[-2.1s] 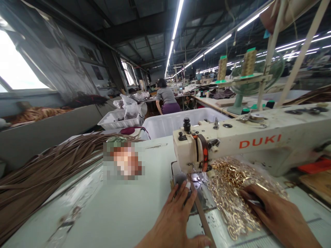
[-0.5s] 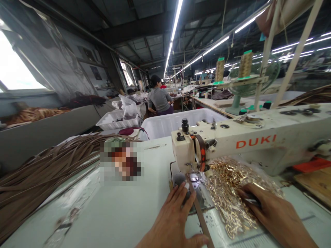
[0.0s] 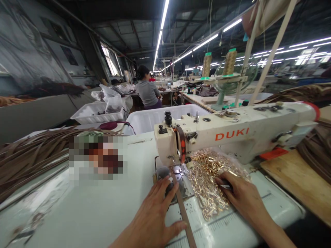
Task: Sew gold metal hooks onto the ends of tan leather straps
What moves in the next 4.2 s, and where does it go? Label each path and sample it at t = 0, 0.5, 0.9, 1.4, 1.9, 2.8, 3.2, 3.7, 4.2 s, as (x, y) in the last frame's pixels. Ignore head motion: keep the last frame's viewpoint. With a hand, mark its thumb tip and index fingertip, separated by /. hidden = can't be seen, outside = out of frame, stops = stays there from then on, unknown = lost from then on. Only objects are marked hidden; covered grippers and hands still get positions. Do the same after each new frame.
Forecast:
tan leather strap: (181, 203) (181, 202) (184, 216) (178, 196) (174, 182) (171, 171) (170, 170) (151, 151) (138, 151)
left hand: (181, 226)/(177, 184) (181, 226)/(178, 186) (185, 232)/(180, 193) (186, 226)/(184, 202) (178, 194)/(177, 185) (171, 173)/(174, 170) (170, 173)/(174, 169) (166, 175)/(169, 170) (160, 181)/(170, 174)

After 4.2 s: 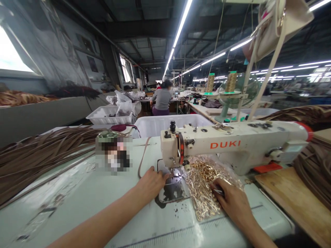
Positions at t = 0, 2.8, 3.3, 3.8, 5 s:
tan leather strap: (144, 152) hidden hidden hidden (177, 197)

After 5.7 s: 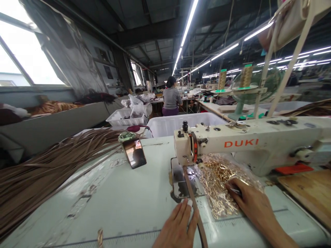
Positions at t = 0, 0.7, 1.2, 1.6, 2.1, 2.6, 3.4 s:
tan leather strap: (191, 196) (192, 197) (192, 200) (194, 204) (194, 205) (196, 211) (188, 185)
left hand: (188, 225)/(197, 211) (177, 221)/(198, 210) (181, 225)/(198, 210) outside/(198, 209) outside/(197, 210) outside/(201, 217) (190, 200)/(196, 200)

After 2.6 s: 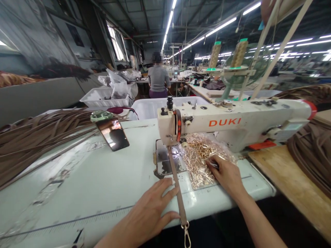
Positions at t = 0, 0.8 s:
tan leather strap: (177, 185) (172, 163)
left hand: (178, 216)/(181, 189) (172, 176)/(178, 175)

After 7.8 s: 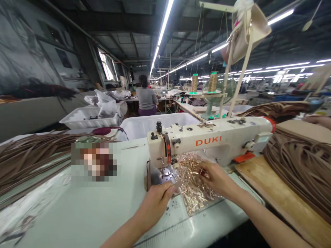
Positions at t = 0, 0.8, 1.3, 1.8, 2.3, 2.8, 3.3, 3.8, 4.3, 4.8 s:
tan leather strap: (148, 178) (148, 179) (145, 182) (145, 180) (146, 177) (145, 176) (142, 161) (142, 155) (161, 177) (163, 176)
gold metal snap hook: (197, 172) (178, 190) (178, 191) (185, 197) (176, 196) (176, 195) (167, 185) (162, 189) hidden hidden
small dark thread snips: hidden hidden (197, 194) (198, 189) (190, 197) (188, 195) hidden hidden hidden hidden
left hand: (174, 185)/(176, 197) (175, 191)/(180, 189) (174, 194)/(177, 185) (175, 198)/(173, 202) (172, 200)/(176, 194) (172, 198)/(176, 197) (162, 187)/(162, 188) (158, 184)/(161, 179) (159, 186)/(163, 184) (158, 180)/(164, 178)
right hand: (197, 173)/(199, 176) (196, 201)/(182, 198) (185, 193)/(187, 200) (183, 202)/(183, 192) (177, 197)/(178, 201) (176, 196)/(175, 202) (171, 185)/(171, 185) (168, 188)/(165, 190) (168, 183)/(165, 184) (169, 179)/(164, 178)

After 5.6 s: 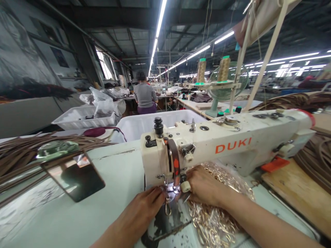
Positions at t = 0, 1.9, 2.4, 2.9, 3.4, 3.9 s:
tan leather strap: (171, 194) hidden (143, 164) (129, 169) (131, 166) (130, 165)
gold metal snap hook: (168, 207) hidden hidden (174, 189) stops

